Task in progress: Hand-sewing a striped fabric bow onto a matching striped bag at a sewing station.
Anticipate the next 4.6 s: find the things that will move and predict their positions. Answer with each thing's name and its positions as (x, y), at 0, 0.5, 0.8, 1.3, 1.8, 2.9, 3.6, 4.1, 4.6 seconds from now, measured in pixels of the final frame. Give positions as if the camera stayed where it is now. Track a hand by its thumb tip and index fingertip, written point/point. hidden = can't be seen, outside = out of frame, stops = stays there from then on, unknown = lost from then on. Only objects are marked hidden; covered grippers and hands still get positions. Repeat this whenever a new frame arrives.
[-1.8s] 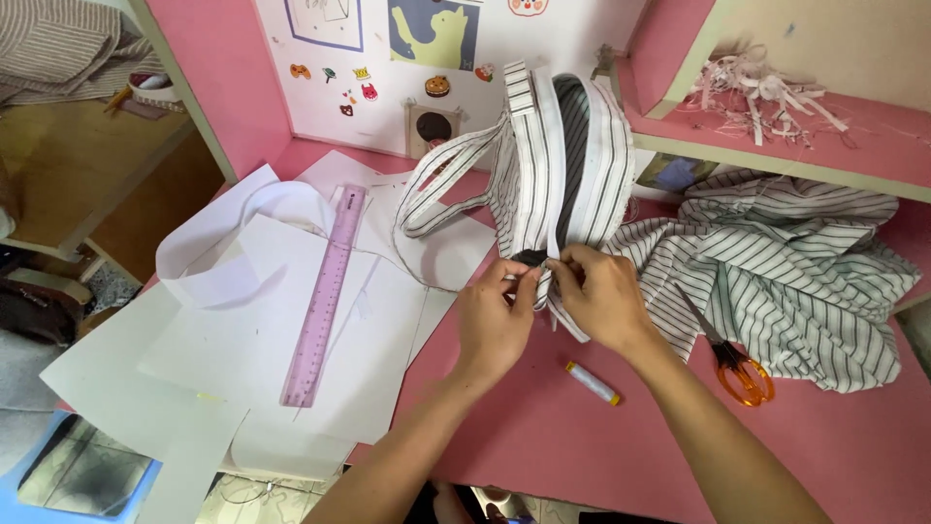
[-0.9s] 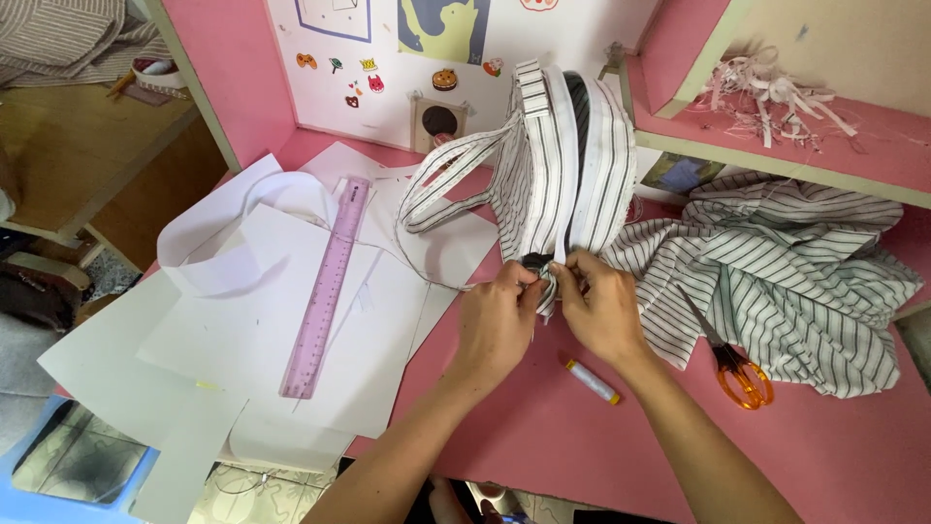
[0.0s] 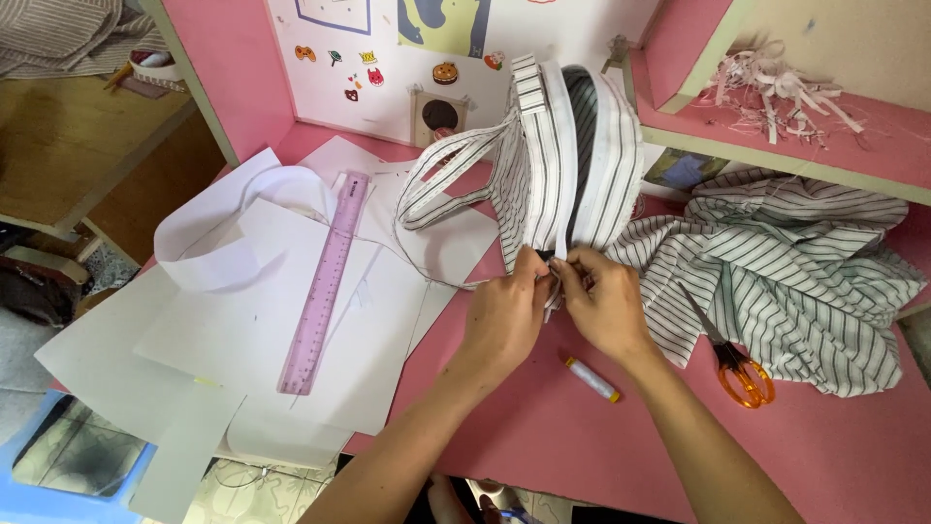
sewing needle with thread: hidden hidden hidden hidden hidden (549, 273) (512, 248) (537, 270) (508, 279)
left hand: (541, 285)/(540, 276) (547, 293)/(545, 276) (548, 292)/(545, 275) (551, 288)/(543, 282) (545, 270)/(549, 266) (544, 277)/(544, 275) (508, 258)/(512, 261) (532, 278)/(539, 275) (547, 302)/(554, 309)
right hand: (557, 264)/(559, 272) (559, 262)/(560, 271) (556, 263)/(560, 270) (553, 269)/(550, 271) (562, 272)/(555, 275) (564, 277)/(558, 272) (567, 276)/(565, 273) stops

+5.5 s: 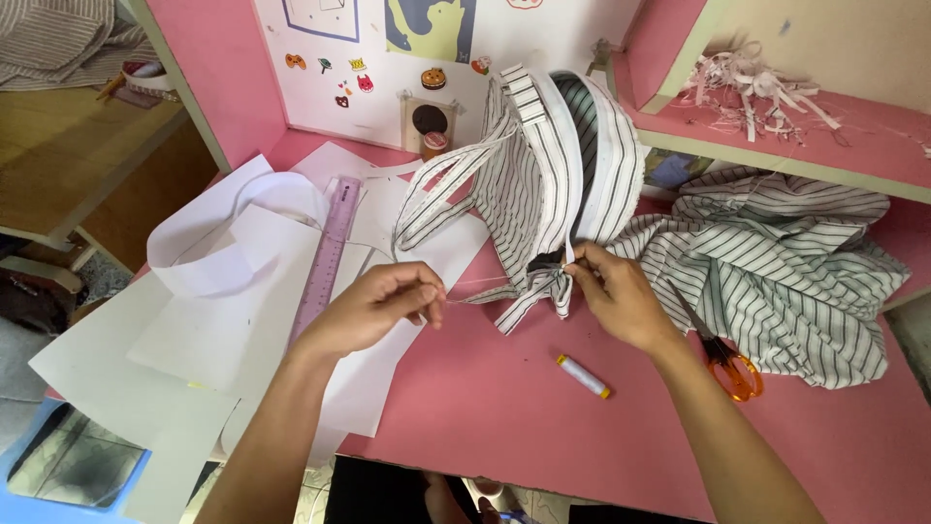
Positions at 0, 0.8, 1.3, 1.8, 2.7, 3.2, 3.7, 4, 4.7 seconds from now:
striped zippered bag: (557, 172) (562, 172) (564, 171) (585, 162) (571, 173) (574, 166) (557, 168) stops
striped fabric bow: (541, 290) (551, 286) (556, 284) (571, 282) (596, 278) (593, 271) (576, 269) (572, 265) (577, 275)
sewing needle with thread: (442, 295) (430, 266) (483, 257) (626, 268) (689, 265) (682, 259) (662, 263) (601, 293) (705, 154)
left hand: (434, 290)/(444, 305) (418, 268)/(434, 268) (472, 259)/(482, 253) (633, 264)/(636, 255) (580, 267)/(573, 262) (615, 297)/(577, 252) (556, 286)/(557, 263) (557, 280)/(557, 266) (573, 281)/(567, 270)
right hand: (578, 273)/(570, 276) (581, 272)/(576, 269) (598, 263)/(585, 249) (614, 286)/(599, 284) (712, 269)/(689, 267) (697, 270)/(678, 255) (672, 272)/(655, 263) (612, 298)/(596, 295) (715, 169)/(695, 157)

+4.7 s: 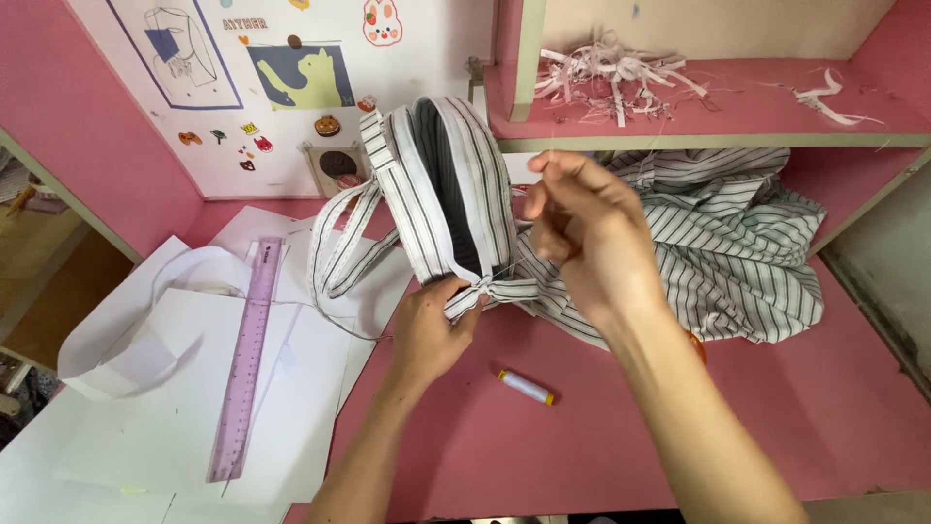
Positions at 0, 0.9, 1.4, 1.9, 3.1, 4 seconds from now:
sewing needle with thread: (540, 160) (494, 305) (489, 277) (497, 317) (480, 306) (482, 301)
right hand: (552, 172)/(532, 164) (503, 309)/(492, 308) (498, 277)/(487, 270) (516, 322)/(497, 317) (486, 309)/(477, 304) (488, 306)/(481, 323)

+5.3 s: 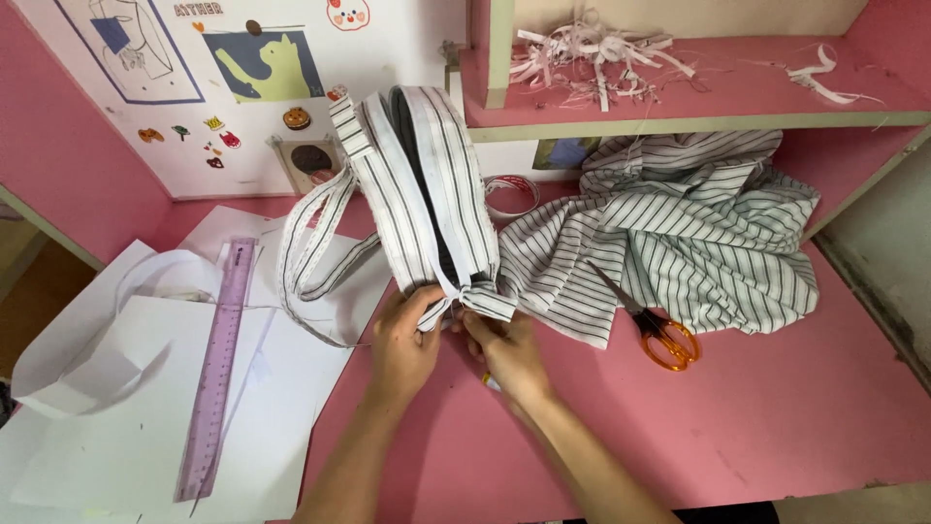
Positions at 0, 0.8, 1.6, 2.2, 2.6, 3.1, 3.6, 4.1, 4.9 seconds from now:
striped fabric bow: (465, 301) (467, 300) (447, 312) (442, 312) (462, 301) stops
sewing needle with thread: hidden hidden hidden hidden (486, 221) (516, 227) (515, 234) (513, 256) (464, 315)
right hand: (466, 314)/(457, 331) (464, 309)/(462, 321) (470, 278)/(468, 277) (462, 283)/(458, 274) (520, 216)/(510, 225) (530, 227)/(513, 228) (527, 242)/(506, 241) (526, 265)/(516, 257) (468, 320)/(459, 326)

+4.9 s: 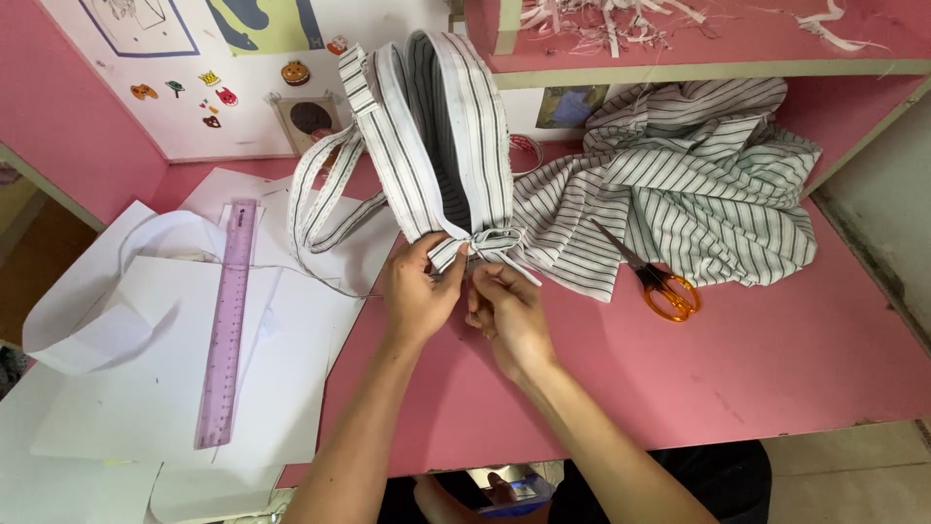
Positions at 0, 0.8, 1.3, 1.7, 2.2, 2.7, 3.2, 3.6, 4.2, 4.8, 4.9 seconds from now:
striped fabric bow: (474, 246) (479, 244) (479, 243) (479, 242) (480, 244) (474, 240) (478, 244) (478, 246) (480, 248) (466, 264) (462, 266)
right hand: (478, 271)/(470, 276) (478, 269)/(470, 272) (476, 266)/(468, 269) (477, 264)/(469, 266) (479, 258)/(474, 263) (475, 259)/(471, 255) (475, 257)/(471, 267) (470, 261)/(465, 266) (467, 254)/(465, 262) (494, 241)/(466, 229) (478, 229)/(457, 219)

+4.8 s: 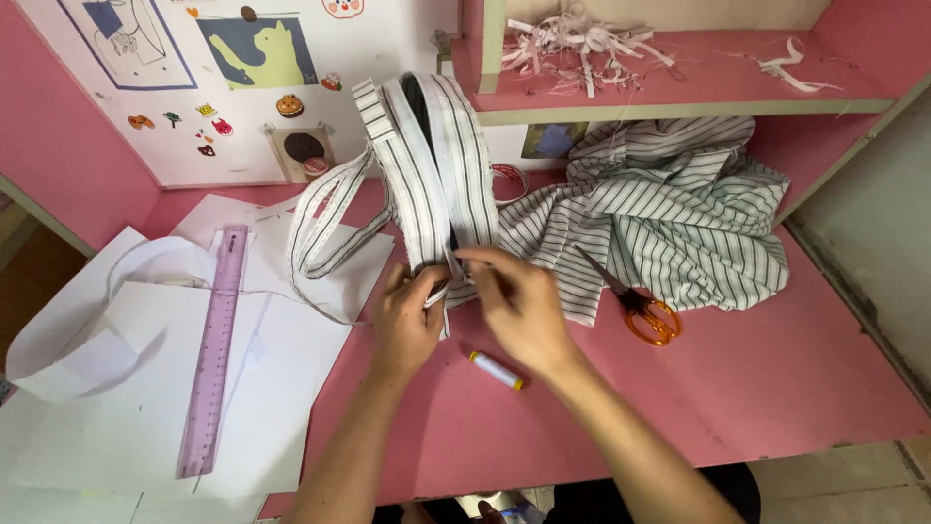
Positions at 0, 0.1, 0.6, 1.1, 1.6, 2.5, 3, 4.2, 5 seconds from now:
striped zippered bag: (433, 175) (428, 176) (432, 173) (425, 181) (429, 178) (427, 180) (430, 177) (449, 184) (452, 188)
striped fabric bow: (452, 290) (449, 292) (443, 291) (465, 286) (464, 285) (466, 289) (457, 287) (463, 281) (471, 280)
sewing needle with thread: hidden hidden hidden (534, 171) (459, 328) (541, 300) hidden hidden hidden
right hand: (477, 269)/(451, 257) (463, 258)/(443, 248) (461, 258)/(456, 269) (545, 169)/(531, 176) (467, 340)/(455, 338) (548, 300)/(537, 312) (483, 244)/(495, 203) (495, 257)/(481, 263) (500, 276)/(487, 281)

